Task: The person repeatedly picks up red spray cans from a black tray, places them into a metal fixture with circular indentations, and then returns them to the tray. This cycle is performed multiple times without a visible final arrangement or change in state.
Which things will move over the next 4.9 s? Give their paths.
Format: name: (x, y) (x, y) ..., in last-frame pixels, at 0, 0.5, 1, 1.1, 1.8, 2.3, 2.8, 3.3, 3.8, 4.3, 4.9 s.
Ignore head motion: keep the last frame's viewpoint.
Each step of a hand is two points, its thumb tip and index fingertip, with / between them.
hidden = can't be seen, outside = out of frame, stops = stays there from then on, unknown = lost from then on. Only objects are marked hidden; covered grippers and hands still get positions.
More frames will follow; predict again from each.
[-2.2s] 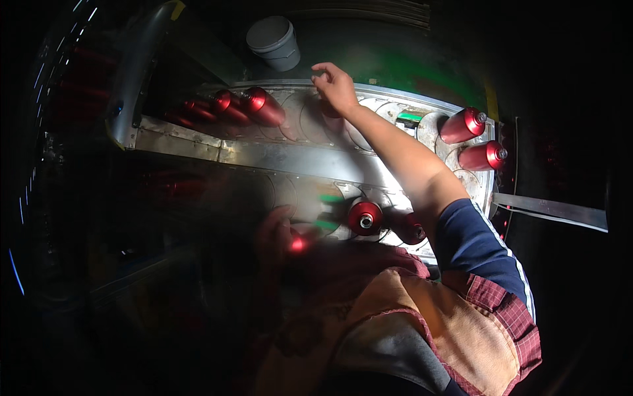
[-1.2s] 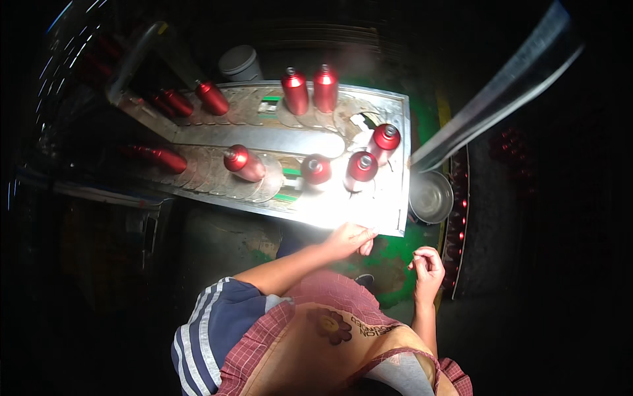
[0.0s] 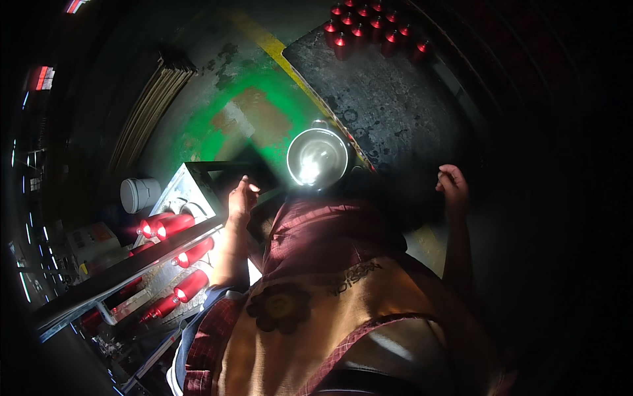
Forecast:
red aluminum can: hidden hidden hidden hidden (354, 7) (354, 7) (358, 14) outside outside (352, 75) (355, 92)
red aluminum can: hidden hidden hidden hidden (339, 32) (339, 32) (340, 39) (315, 27) (260, 11) (301, 112) (270, 147)
left hand: (244, 176)/(254, 190) (234, 192)/(245, 196) (203, 121)/(213, 123) (193, 115)/(203, 117) (201, 20)/(206, 25) outside (348, 23)/(357, 25) (340, 5)/(347, 5) outside (355, 86)/(351, 100) (356, 107)/(346, 122)
right hand: (441, 174)/(441, 169) (386, 95)/(383, 90) (309, 35)/(308, 32) (302, 26)/(300, 24) outside (303, 0)/(315, 2) (329, 41)/(343, 38) (312, 26)/(322, 26) (236, 19)/(235, 33) (280, 107)/(301, 118) (251, 158)/(277, 145)

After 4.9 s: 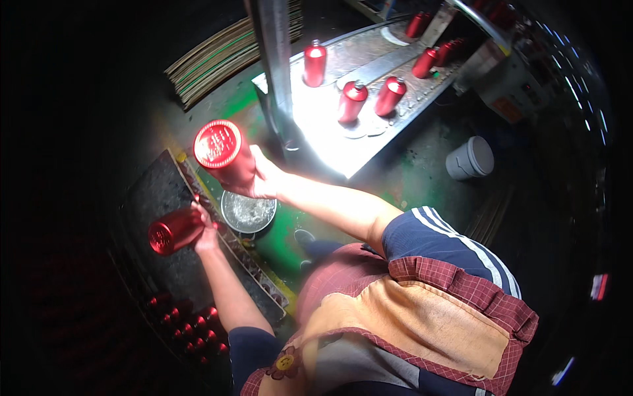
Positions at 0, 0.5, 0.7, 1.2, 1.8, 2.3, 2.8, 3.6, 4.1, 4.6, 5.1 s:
red aluminum can: (178, 230) (319, 220) (422, 114) (443, 54) hidden hidden hidden hidden hidden hidden hidden
red aluminum can: (228, 155) (447, 116) (441, 69) (439, 51) hidden hidden hidden hidden hidden hidden hidden
red aluminum can: (224, 351) (224, 351) (224, 351) (224, 351) (224, 351) (224, 351) (234, 350) (268, 270) (258, 226) (251, 232) (198, 255)
red aluminum can: (214, 314) (214, 314) (214, 314) (214, 314) (214, 314) (214, 314) (221, 316) (275, 220) (292, 192) (264, 197) (192, 216)
left hand: (184, 221)/(191, 205) (281, 200)/(291, 194) (398, 106)/(390, 95) (441, 65)/(443, 58) (379, 209)/(377, 204) (271, 337)/(262, 338) (240, 341)/(232, 347) (253, 274)/(255, 262) (265, 211)/(268, 209) (239, 233)/(242, 227) (210, 251)/(202, 246)
right hand: (244, 145)/(223, 159) (466, 110)/(463, 106) (441, 66)/(443, 58) (435, 55)/(434, 49) (388, 171)/(383, 167) (264, 281)/(247, 286) (240, 315)/(227, 325) (261, 206)/(262, 213) (276, 192)/(283, 197) (252, 185)/(251, 188) (195, 224)/(185, 220)

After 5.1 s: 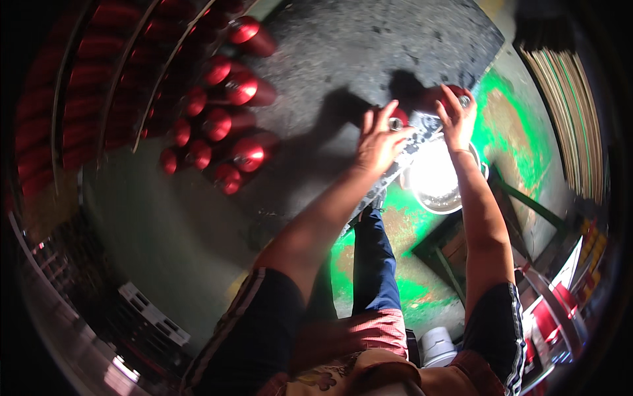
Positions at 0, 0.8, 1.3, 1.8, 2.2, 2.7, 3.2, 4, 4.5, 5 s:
red aluminum can: (394, 121) (386, 128) (386, 128) (386, 128) (386, 128) (386, 128) (386, 128) (383, 164) (362, 347) (494, 365)
red aluminum can: (450, 99) (439, 99) (439, 99) (439, 99) (439, 99) (439, 99) (439, 99) (446, 174) (426, 378) (495, 374)
red aluminum can: (228, 178) (230, 178) (380, 240) (423, 213) (400, 224) (330, 156) (344, 153) (361, 212) (322, 362) (475, 380)
red aluminum can: (252, 151) (261, 148) (455, 255) (471, 247) (469, 238) (406, 160) (407, 151) (448, 209) (478, 334) (478, 386)
left hand: (404, 145)/(414, 131) (250, 182)/(242, 175) (379, 199)/(388, 202) (439, 214)/(441, 210) (409, 208)/(410, 205) (334, 172)/(333, 159) (352, 155)/(358, 144) (373, 196)/(372, 180) (347, 351)/(355, 345) (486, 369)/(494, 364)
right hand: (438, 104)/(445, 86) (266, 171)/(249, 162) (449, 225)/(440, 222) (462, 221)/(454, 222) (465, 220)/(456, 216) (394, 181)/(394, 167) (393, 159)/(394, 147) (444, 200)/(444, 187) (426, 388)/(432, 376) (490, 379)/(495, 376)

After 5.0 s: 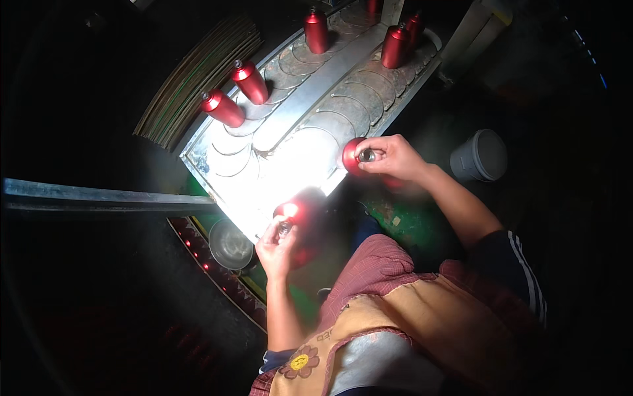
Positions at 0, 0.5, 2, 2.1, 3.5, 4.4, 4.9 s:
red aluminum can: (295, 211) (349, 89) hidden hidden hidden hidden hidden
red aluminum can: (358, 156) (371, 74) hidden hidden hidden hidden hidden
red aluminum can: (300, 249) (317, 103) hidden hidden hidden hidden hidden
red aluminum can: (394, 178) (402, 70) hidden hidden hidden hidden hidden
red aluminum can: hidden hidden (197, 369) (197, 369) (200, 356) (185, 309) hidden
red aluminum can: hidden hidden (187, 357) (187, 357) (198, 344) (185, 293) (185, 293)
red aluminum can: hidden hidden (177, 346) (177, 346) (190, 324) (184, 273) (186, 274)
red aluminum can: (172, 327) (172, 327) (172, 327) (172, 327) (190, 320) (176, 263) (176, 264)
left hand: (295, 229)/(288, 218) (330, 92)/(319, 83) (251, 386)/(253, 382) (251, 387)/(252, 383) (210, 344)/(208, 345) (189, 302)/(185, 300) (205, 371)/(203, 372)
right hand: (363, 168)/(358, 158) (375, 44)/(369, 40) (203, 336)/(198, 337) (200, 340)/(195, 340) (191, 318)/(185, 316) (177, 268)/(174, 263) (178, 343)/(170, 344)

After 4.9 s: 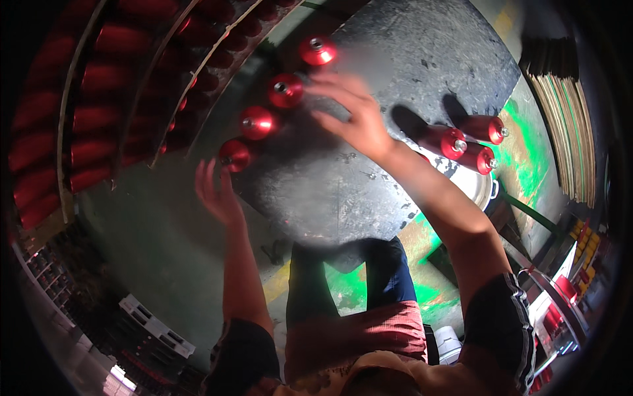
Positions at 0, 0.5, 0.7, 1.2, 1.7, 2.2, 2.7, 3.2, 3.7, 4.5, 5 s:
red aluminum can: (234, 154) (257, 158) (261, 153) (278, 220) (331, 250) (339, 252) (328, 247) (343, 254) (465, 258) (511, 285) (397, 311)
red aluminum can: (286, 91) (317, 92) (331, 99) (368, 202) (402, 234) (435, 202) (441, 180) (446, 203) (498, 248) (533, 268) (492, 332)
red aluminum can: (257, 123) (257, 123) (272, 114) (289, 183) (345, 218) (354, 219) stops
red aluminum can: (318, 52) (321, 48) (321, 49) (354, 169) (397, 217) stops
left hand: (225, 169)/(215, 160) (247, 140)/(239, 127) (262, 122)/(254, 105) (287, 209)/(284, 194) (350, 236)/(348, 223) (330, 241)/(321, 224) (339, 251)/(337, 241) (333, 253)/(327, 243) (469, 241)/(476, 231) (512, 270)/(523, 265) (400, 308)/(410, 290)
right hand: (321, 118)/(311, 91) (324, 49)/(333, 38) (310, 46)/(318, 38) (358, 190)/(360, 175) (397, 235)/(392, 223) (442, 199)/(437, 189) (432, 204)/(435, 188) (460, 215)/(463, 197) (494, 250)/(497, 244) (546, 257)/(543, 259) (509, 350)/(510, 339)

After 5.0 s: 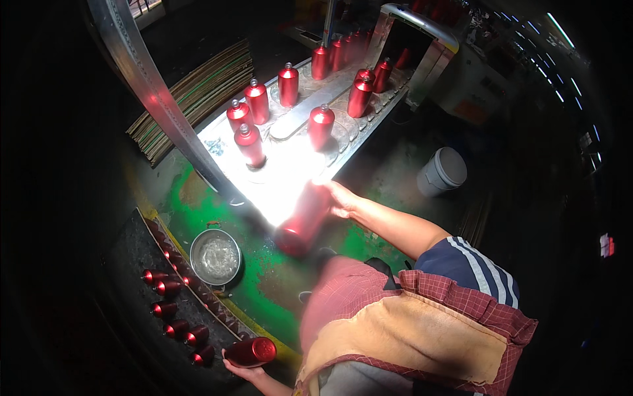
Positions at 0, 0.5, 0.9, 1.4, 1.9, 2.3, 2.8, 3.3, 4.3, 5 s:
red aluminum can: (250, 352) (309, 184) (320, 119) (346, 101) (360, 80) hidden hidden hidden hidden hidden
red aluminum can: (304, 220) (370, 106) (361, 107) (361, 107) (361, 107) hidden hidden hidden hidden hidden
red aluminum can: (203, 355) (203, 355) (203, 355) (203, 355) (203, 355) (203, 355) (203, 355) (203, 355) (218, 332) (207, 287)
red aluminum can: (197, 336) (197, 336) (197, 336) (197, 336) (197, 336) (197, 336) (197, 336) (197, 336) (218, 279) (220, 238)
left hand: (223, 361)/(222, 348) (289, 178)/(278, 167) (331, 125)/(327, 115) (356, 109)/(354, 99) (382, 93)/(384, 83) (374, 156)/(372, 150) (296, 326)/(288, 322) (232, 358)/(213, 364) (195, 332)/(201, 322) (201, 271)/(206, 261)
right hand: (314, 184)/(304, 186) (371, 104)/(370, 91) (353, 91)/(349, 80) (381, 61)/(382, 60) (392, 68)/(394, 67) (400, 80)/(398, 74) (286, 185)/(275, 184) (222, 333)/(206, 343) (201, 266)/(201, 272) (207, 232)/(208, 239)

